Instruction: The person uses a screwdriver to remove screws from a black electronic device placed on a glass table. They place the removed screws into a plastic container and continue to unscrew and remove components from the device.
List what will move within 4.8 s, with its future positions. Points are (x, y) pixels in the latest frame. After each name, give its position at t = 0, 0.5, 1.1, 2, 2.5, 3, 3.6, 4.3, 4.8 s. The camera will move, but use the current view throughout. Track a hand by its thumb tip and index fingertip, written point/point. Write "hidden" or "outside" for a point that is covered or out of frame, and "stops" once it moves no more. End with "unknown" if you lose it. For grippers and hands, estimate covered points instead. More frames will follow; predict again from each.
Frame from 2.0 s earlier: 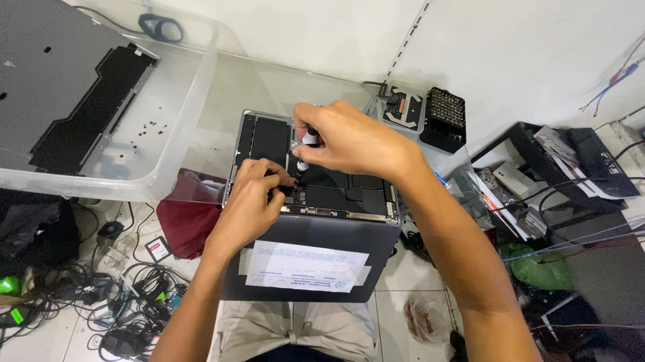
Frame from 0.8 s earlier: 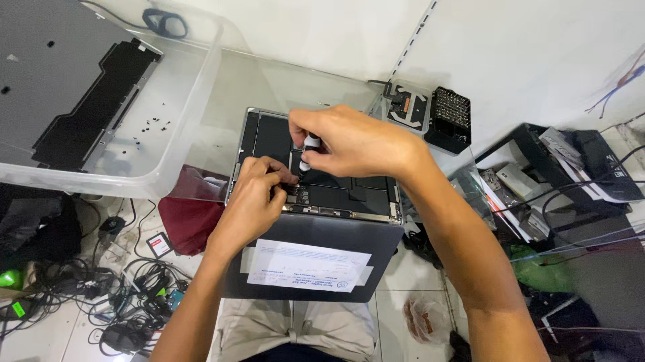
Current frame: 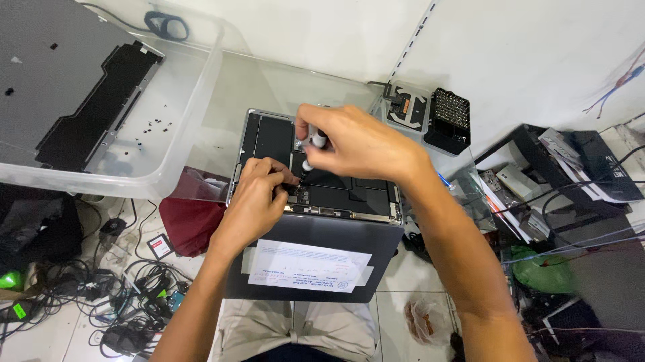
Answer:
black and white precision screwdriver: (310, 157) (313, 158) (314, 156) (331, 146) (321, 120) (325, 111) (240, 58) (185, 58) (308, 81)
tiny screw: hidden hidden hidden (297, 182) (264, 155) (262, 147) hidden hidden hidden
left hand: (281, 193)/(289, 193) (280, 193)/(293, 190) (282, 192)/(292, 191) (292, 181)/(296, 179) (258, 160)/(261, 167) (253, 147)/(259, 155) (141, 80)/(146, 84) (152, 88)/(158, 89) (262, 107)/(273, 104)
right hand: (308, 152)/(306, 141) (304, 148)/(314, 140) (309, 149)/(313, 141) (341, 134)/(339, 124) (334, 101)/(341, 99) (342, 91)/(351, 90) (251, 37)/(258, 37) (189, 45)/(191, 43) (311, 65)/(319, 65)

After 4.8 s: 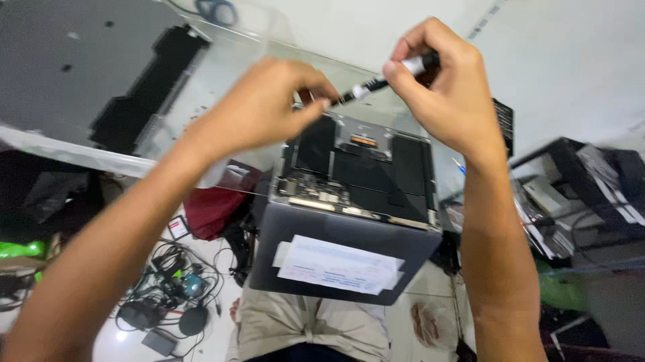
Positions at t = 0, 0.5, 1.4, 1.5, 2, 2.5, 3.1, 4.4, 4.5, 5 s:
black and white precision screwdriver: (381, 81) (383, 148) (365, 146) (365, 147) (358, 147) (357, 152) stops
left hand: (324, 104)/(334, 101) (355, 171)/(353, 173) (337, 174)/(342, 169) (336, 174)/(341, 169) (333, 172)/(338, 169) (333, 176)/(337, 169) (332, 177)/(335, 173) (335, 180)/(331, 173) (335, 181)/(331, 174) (323, 183)/(324, 181)
right hand: (387, 65)/(396, 66) (385, 136)/(394, 132) (365, 137)/(373, 131) (365, 138)/(371, 131) (358, 140)/(363, 133) (361, 151)/(359, 144) (360, 157)/(357, 152) (352, 154)/(355, 135) (352, 144)/(358, 137) (356, 155)/(356, 137)

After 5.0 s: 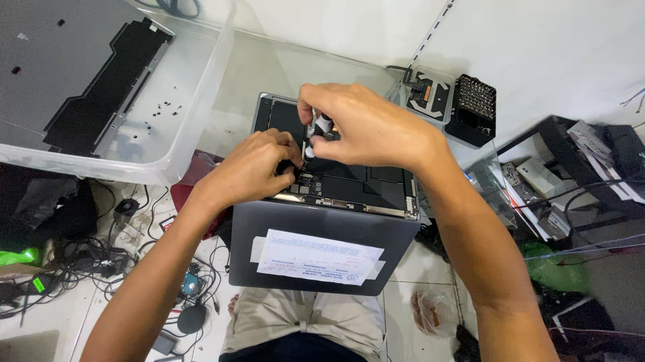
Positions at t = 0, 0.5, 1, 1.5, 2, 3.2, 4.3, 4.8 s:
black and white precision screwdriver: (313, 141) (315, 142) (316, 144) (322, 139) (335, 128) (180, 44) (433, 144) (450, 156)
small metal bracket: hidden hidden hidden hidden hidden (276, 173) hidden (318, 175)
left hand: (292, 174)/(294, 172) (291, 176)/(288, 177) (291, 177)/(288, 179) (290, 172)/(290, 174) (299, 165)/(298, 165) (154, 105)/(162, 100) (304, 170)/(300, 167) (301, 177)/(302, 175)
right hand: (313, 143)/(312, 124) (315, 139)/(315, 125) (316, 134)/(320, 127) (325, 135)/(322, 128) (342, 118)/(342, 112) (187, 30)/(189, 28) (452, 154)/(448, 146) (458, 169)/(460, 158)

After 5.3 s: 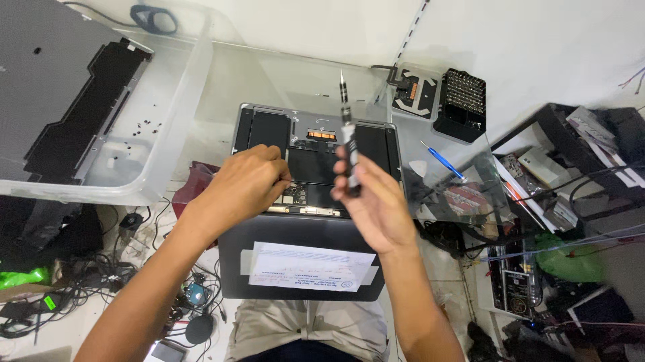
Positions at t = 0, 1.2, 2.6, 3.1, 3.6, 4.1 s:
black and white precision screwdriver: (349, 136) (320, 157) (143, 71) (228, 57) (432, 143) (425, 154)
small metal bracket: hidden (289, 183) (114, 119) hidden hidden hidden
left hand: (281, 184)/(280, 184) (281, 182)/(277, 181) (121, 131)/(133, 126) (118, 109)/(124, 109) (282, 171)/(282, 160) (285, 182)/(285, 165)
right hand: (360, 170)/(344, 153) (324, 169)/(312, 175) (167, 79)/(179, 85) (246, 74)/(247, 70) (436, 155)/(439, 153) (424, 167)/(433, 163)

